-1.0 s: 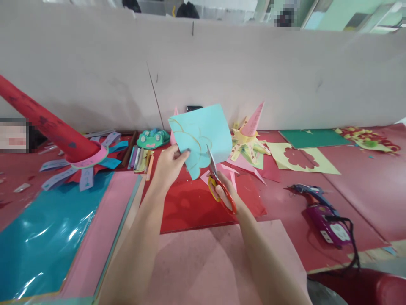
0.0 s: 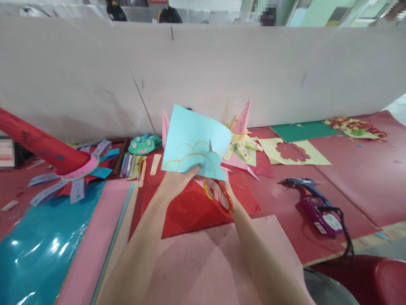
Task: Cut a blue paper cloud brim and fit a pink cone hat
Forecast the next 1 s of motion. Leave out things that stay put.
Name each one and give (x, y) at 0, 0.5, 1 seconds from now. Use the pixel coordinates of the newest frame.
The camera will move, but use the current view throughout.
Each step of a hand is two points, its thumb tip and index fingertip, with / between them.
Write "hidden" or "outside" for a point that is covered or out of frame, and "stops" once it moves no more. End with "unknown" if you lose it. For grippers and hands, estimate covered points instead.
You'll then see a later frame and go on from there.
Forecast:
light blue paper with cloud outline: (195, 144) (202, 148) (202, 149)
left hand: (201, 164)/(200, 160) (209, 166)/(207, 180) (210, 165)/(207, 180)

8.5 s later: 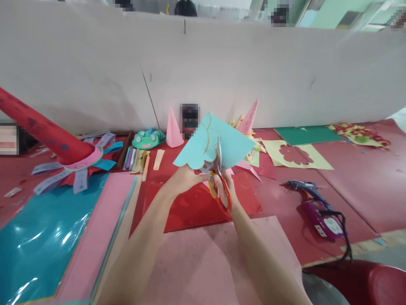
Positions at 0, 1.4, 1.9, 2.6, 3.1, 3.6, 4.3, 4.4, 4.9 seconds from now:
light blue paper with cloud outline: (211, 144) (212, 145) (212, 145) (209, 146) (205, 145) (204, 145) (207, 148) (207, 147) (202, 149)
left hand: (211, 172)/(209, 164) (202, 155)/(203, 162) (201, 155)/(203, 159) (200, 155)/(201, 162) (196, 155)/(196, 161) (195, 155)/(196, 163) (185, 153)/(183, 144) (187, 156)/(185, 147) (192, 151)/(189, 154)

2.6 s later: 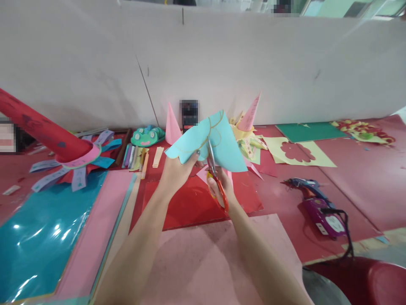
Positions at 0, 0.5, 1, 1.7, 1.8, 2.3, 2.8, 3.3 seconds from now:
light blue paper with cloud outline: (209, 142) (204, 142) (203, 142) (206, 145) (207, 144) (201, 146) (200, 151) (202, 151)
red and yellow scissors: (214, 174) (212, 174) (212, 175) (215, 174) (215, 174) (212, 174) (214, 186) (216, 187)
left hand: (199, 152)/(200, 159) (195, 152)/(195, 159) (194, 152)/(195, 161) (184, 150)/(182, 141) (186, 153)/(184, 144) (191, 148)/(188, 151) (206, 163)/(206, 158) (212, 162)/(210, 170)
right hand: (207, 177)/(206, 171) (204, 180)/(205, 173) (204, 180)/(205, 174) (209, 177)/(205, 173) (210, 176)/(205, 172) (207, 178)/(204, 175) (206, 177)/(211, 188) (207, 177)/(212, 187)

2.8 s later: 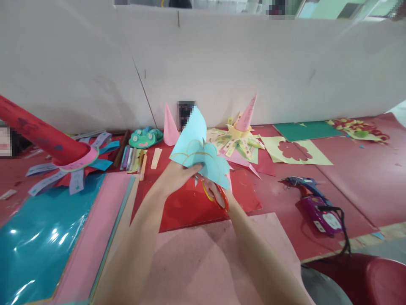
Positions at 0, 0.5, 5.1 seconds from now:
light blue paper with cloud outline: (198, 152) (199, 152) (209, 155)
red and yellow scissors: (212, 186) (214, 187) (222, 195)
left hand: (204, 164)/(204, 158) (209, 163)/(208, 171) (203, 156)/(203, 158)
right hand: (204, 178)/(209, 188) (205, 177)/(211, 188) (209, 183)/(204, 169)

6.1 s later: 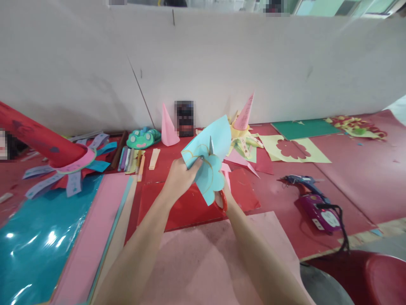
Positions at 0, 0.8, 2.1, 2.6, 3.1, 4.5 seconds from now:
light blue paper with cloud outline: (209, 157) (210, 155) hidden (211, 155) (207, 157) (199, 163)
red and yellow scissors: (221, 197) (219, 194) hidden hidden (217, 189) (211, 179)

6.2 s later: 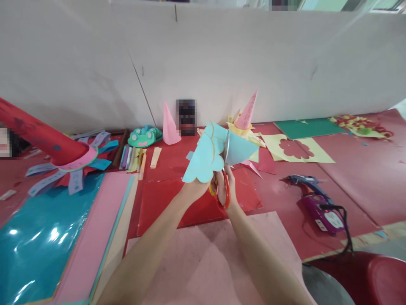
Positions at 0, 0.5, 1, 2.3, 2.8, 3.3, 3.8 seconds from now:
left hand: (215, 165)/(212, 156) (228, 169)/(224, 168) (205, 156)/(206, 153) unknown

